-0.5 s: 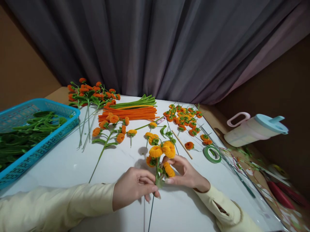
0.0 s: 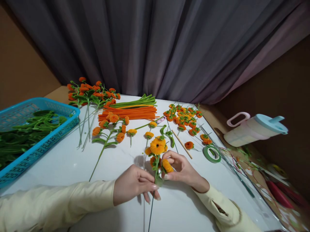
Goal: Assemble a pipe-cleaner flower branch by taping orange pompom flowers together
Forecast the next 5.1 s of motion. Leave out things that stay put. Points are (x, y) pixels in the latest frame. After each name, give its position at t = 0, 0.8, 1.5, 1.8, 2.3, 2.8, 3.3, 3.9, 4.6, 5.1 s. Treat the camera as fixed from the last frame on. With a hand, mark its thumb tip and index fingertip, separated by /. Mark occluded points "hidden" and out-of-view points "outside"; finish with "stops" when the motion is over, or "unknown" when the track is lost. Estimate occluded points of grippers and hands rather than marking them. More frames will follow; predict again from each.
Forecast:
yellow-orange pompom flower branch: (157, 161) (158, 161) (158, 161) (157, 161) (157, 164) (157, 165) (158, 156) (162, 167) (154, 156) (151, 157)
left hand: (163, 187)/(159, 196) (164, 188)/(163, 195) (164, 190)/(158, 193) (162, 190)/(157, 191) (163, 190)/(156, 191) (161, 189)/(154, 189) (163, 176)/(162, 185) (162, 197)/(161, 205) (159, 165)/(149, 173) (157, 170)/(149, 172)
right hand: (164, 178)/(164, 164) (159, 177)/(161, 181) (158, 174)/(160, 178) (158, 174)/(159, 178) (157, 187)/(159, 183) (158, 183)/(164, 183) (157, 172)/(161, 179) (159, 190)/(159, 196) (154, 177)/(154, 187) (151, 177)/(147, 183)

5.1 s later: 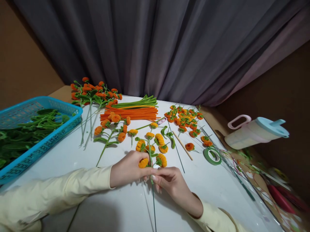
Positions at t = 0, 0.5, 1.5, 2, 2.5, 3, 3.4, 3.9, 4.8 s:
yellow-orange pompom flower branch: (151, 157) (151, 158) (162, 165) (162, 152) (155, 149) (155, 147) (159, 148) (158, 152) (165, 145)
left hand: (157, 170)/(149, 172) (158, 176)/(148, 175) (166, 181)/(166, 179) (165, 163)/(154, 160) (162, 156)/(155, 162) (162, 156)/(153, 161) (163, 160)/(162, 158) (163, 165)/(160, 165) (165, 155)/(163, 156)
right hand: (151, 177)/(147, 182) (154, 180)/(150, 188) (160, 184)/(161, 191) (161, 163)/(164, 177) (161, 162)/(158, 172) (159, 160)/(159, 171) (160, 166)/(155, 173) (160, 172)/(156, 178) (161, 159)/(160, 168)

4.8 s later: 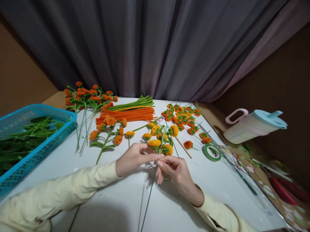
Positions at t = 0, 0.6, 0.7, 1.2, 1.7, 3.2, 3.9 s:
left hand: (161, 156)/(160, 157) (152, 154)/(155, 150) (153, 155)/(151, 152) (153, 155)/(151, 148) (159, 178)/(155, 186) (168, 131)/(163, 136) (164, 130)/(163, 125)

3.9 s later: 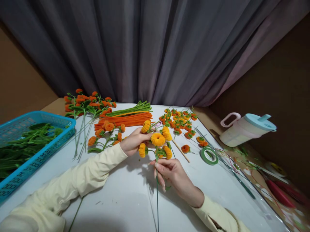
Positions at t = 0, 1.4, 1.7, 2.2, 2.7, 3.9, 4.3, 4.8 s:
yellow-orange pompom flower branch: (157, 147) (153, 146) (154, 144) (152, 145) (147, 147) (142, 145) (143, 146) (144, 147)
left hand: (160, 135)/(159, 130) (145, 160)/(155, 152) (150, 161)/(159, 157) (152, 158)/(157, 163) (150, 157)/(152, 165) (146, 154)/(145, 165) (147, 155)/(149, 164) (148, 157)/(151, 166)
right hand: (155, 162)/(152, 172) (152, 158)/(151, 164) (153, 157)/(152, 166) (150, 160)/(149, 171) (146, 165)/(146, 172) (150, 157)/(147, 156) (165, 148)/(161, 159) (166, 148)/(162, 142)

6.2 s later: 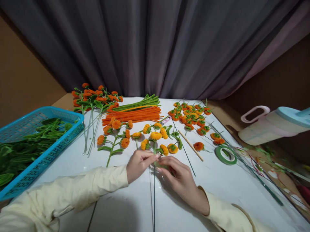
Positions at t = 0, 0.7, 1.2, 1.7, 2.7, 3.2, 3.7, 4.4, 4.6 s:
single yellow-orange pompom flower: (172, 149) (172, 149) (172, 149) (172, 149) (187, 143) (187, 155) (176, 158) hidden hidden
left hand: (160, 154)/(158, 166) (162, 156)/(162, 171) (163, 160)/(164, 175) (163, 158)/(164, 167) (160, 156)/(166, 165) (162, 156)/(165, 164) (161, 157)/(164, 166) (163, 157)/(164, 168) (162, 158)/(164, 168)
right hand: (160, 168)/(157, 167) (156, 165)/(158, 177) (159, 164)/(161, 175) (158, 168)/(155, 170) (181, 143)/(179, 137) (185, 161)/(178, 155) (171, 164)/(169, 161) (170, 168)/(165, 166) (171, 166)/(165, 165)

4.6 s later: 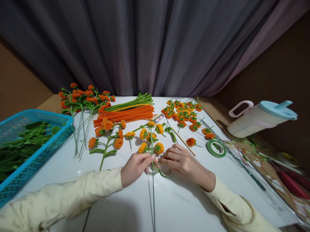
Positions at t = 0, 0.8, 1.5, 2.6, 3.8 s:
left hand: (155, 156)/(158, 166) (156, 157)/(156, 170) (156, 158)/(160, 163) (156, 159)/(151, 172) (157, 157)/(163, 160)
right hand: (164, 163)/(159, 162) (159, 162)/(156, 165) (171, 161)/(164, 161) (154, 168)/(153, 173) (153, 166)/(161, 179)

